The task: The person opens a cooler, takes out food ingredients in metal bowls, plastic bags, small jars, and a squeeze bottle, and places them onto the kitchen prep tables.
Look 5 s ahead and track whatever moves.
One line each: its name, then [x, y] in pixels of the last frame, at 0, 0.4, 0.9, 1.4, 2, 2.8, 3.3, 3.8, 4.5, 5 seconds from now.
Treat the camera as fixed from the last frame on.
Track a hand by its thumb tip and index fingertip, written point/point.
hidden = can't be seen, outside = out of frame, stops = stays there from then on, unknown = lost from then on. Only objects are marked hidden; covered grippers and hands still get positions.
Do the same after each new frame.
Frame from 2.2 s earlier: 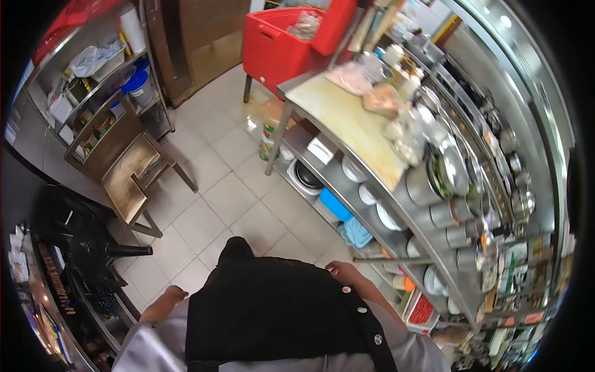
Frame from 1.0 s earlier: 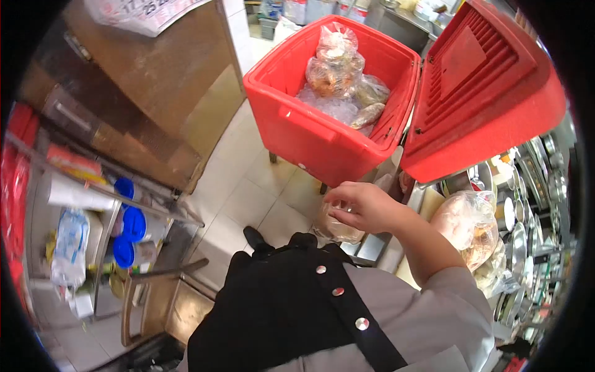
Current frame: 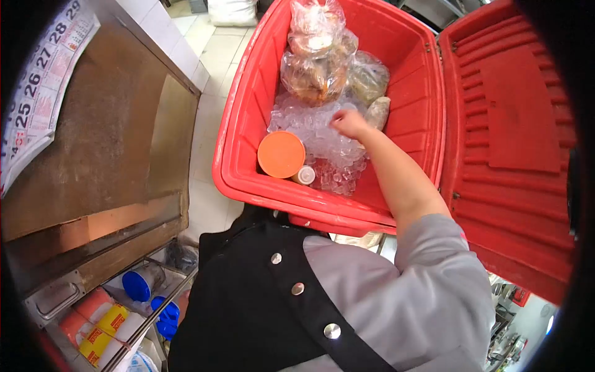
squeeze bottle of yellow liquid: [304, 175] [304, 175] [305, 170] [423, 220] [469, 308] [470, 311] [484, 310] [494, 289] hidden hidden
left hand: [192, 287]/[193, 290] [162, 215]/[166, 218] [170, 167]/[172, 166] [169, 100]/[173, 100] [209, 93]/[213, 89] [411, 132]/[407, 126] [437, 289]/[429, 279] [424, 325]/[420, 316] [366, 241]/[360, 230] [279, 122]/[275, 119]
right hand: [335, 124]/[339, 118] [315, 159]/[316, 155] [307, 173]/[314, 169] [433, 252]/[452, 228] [478, 311]/[481, 314] [477, 313]/[479, 321] [490, 310]/[490, 318] [499, 291]/[501, 298] [484, 302]/[484, 298] [432, 288]/[435, 282]

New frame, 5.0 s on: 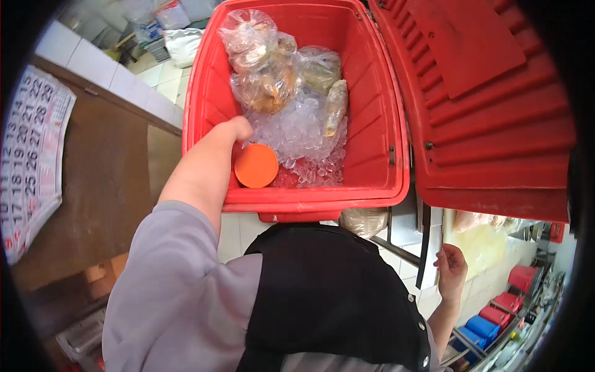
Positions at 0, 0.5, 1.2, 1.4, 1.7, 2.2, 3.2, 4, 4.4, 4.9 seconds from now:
round container with orange lid: [256, 166] [259, 164] [265, 165] [263, 159] [268, 134] [373, 167] [485, 336] [517, 297] [528, 284] [543, 240]
left hand: [246, 138]/[242, 136] [249, 154]/[251, 153] [264, 151]/[258, 151] [262, 141]/[254, 145] [266, 109]/[254, 112] [368, 89]/[341, 86] [501, 326]/[500, 318] [525, 297]/[524, 292] [536, 279]/[536, 274] [551, 236]/[548, 230]
right hand: [441, 253]/[442, 245] [289, 154]/[293, 158] [273, 157]/[279, 162] [271, 157]/[276, 162] [290, 132]/[288, 134] [407, 169]/[397, 146] [485, 343]/[485, 334] [513, 310]/[512, 306] [530, 292]/[529, 287] [546, 248]/[545, 244]

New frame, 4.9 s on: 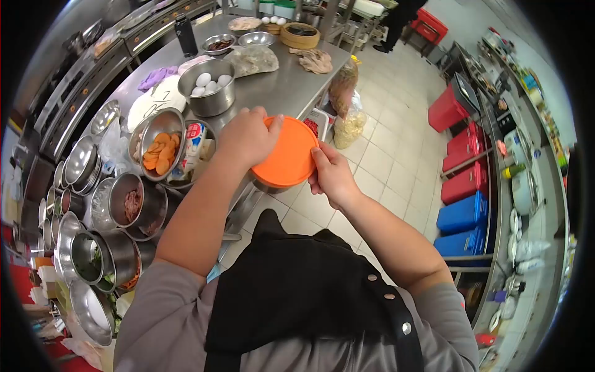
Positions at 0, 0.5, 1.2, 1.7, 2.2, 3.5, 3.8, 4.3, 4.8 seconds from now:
round container with orange lid: [284, 153] [234, 106] [224, 108] stops
small bamboo basket with eggs: [273, 24] [273, 24] [273, 24] [273, 24] [274, 21] [240, 22] [230, 18] stops
steel pot of white eggs: [208, 87] [208, 87] [208, 87] [208, 87] [208, 87] [208, 87] [208, 87] [205, 87] [227, 14]
left hand: [279, 120]/[261, 124] [255, 106]/[239, 88] [310, 118]/[304, 110] [286, 111]/[277, 103] [281, 105]/[271, 98] [280, 104]/[267, 94] [278, 109]/[265, 99] stops
right hand: [315, 148]/[304, 147] [266, 102]/[258, 105] [347, 113]/[344, 119] [308, 40]/[306, 46] [260, 25]/[260, 29] [251, 22]/[251, 22] [235, 17]/[231, 18] [211, 62]/[213, 66] outside/[241, 2]

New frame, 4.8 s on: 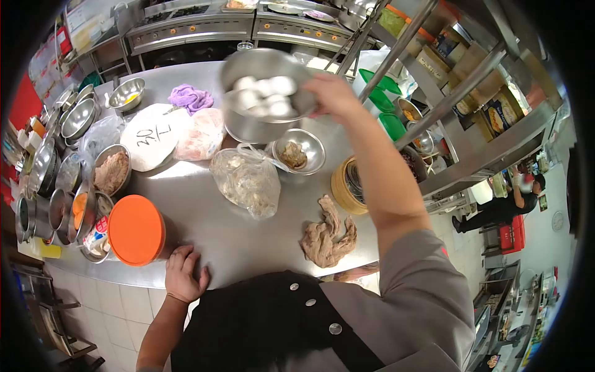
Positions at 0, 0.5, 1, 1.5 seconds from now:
steel pot of white eggs: [265, 96] [358, 118] [348, 133] [348, 133]
left hand: [204, 269]/[197, 255] [204, 270]/[196, 256] [199, 272]/[191, 260] [187, 360]/[178, 355]
right hand: [303, 86]/[301, 89] [373, 128]/[371, 129] [363, 144]/[362, 152] [227, 263]/[228, 256]

